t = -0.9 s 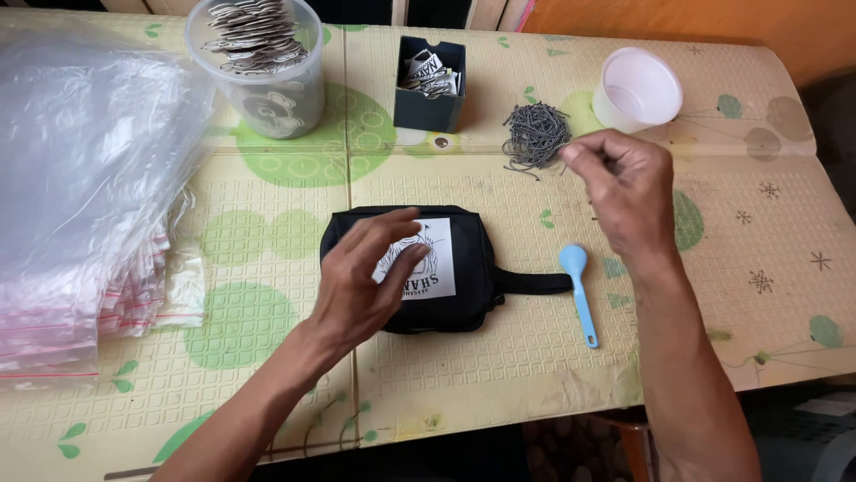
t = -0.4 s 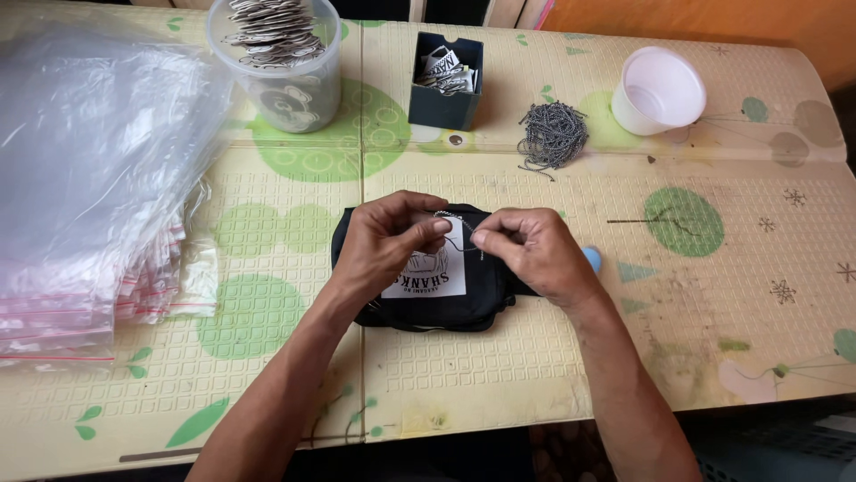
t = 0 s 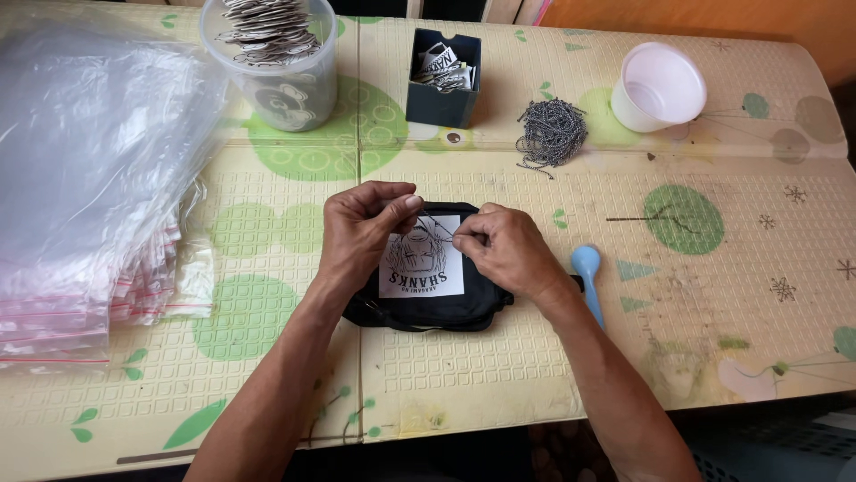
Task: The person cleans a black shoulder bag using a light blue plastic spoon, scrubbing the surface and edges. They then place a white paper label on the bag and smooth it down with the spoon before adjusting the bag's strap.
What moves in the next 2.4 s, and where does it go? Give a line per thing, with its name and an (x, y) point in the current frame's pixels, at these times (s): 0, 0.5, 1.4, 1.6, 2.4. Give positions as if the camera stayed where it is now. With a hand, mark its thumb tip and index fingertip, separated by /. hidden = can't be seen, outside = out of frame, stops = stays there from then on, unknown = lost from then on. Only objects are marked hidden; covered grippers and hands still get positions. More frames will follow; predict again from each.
short metal ball chain: (436, 228) (416, 226) (420, 228) stops
left hand: (417, 198)/(413, 189) (419, 200)/(407, 179) (419, 206)/(395, 152) (419, 203)/(395, 151) (422, 210)/(404, 170)
right hand: (456, 236)/(455, 241) (420, 219)/(411, 194) (422, 211)/(404, 202) (408, 228)/(407, 186) (430, 210)/(422, 208)

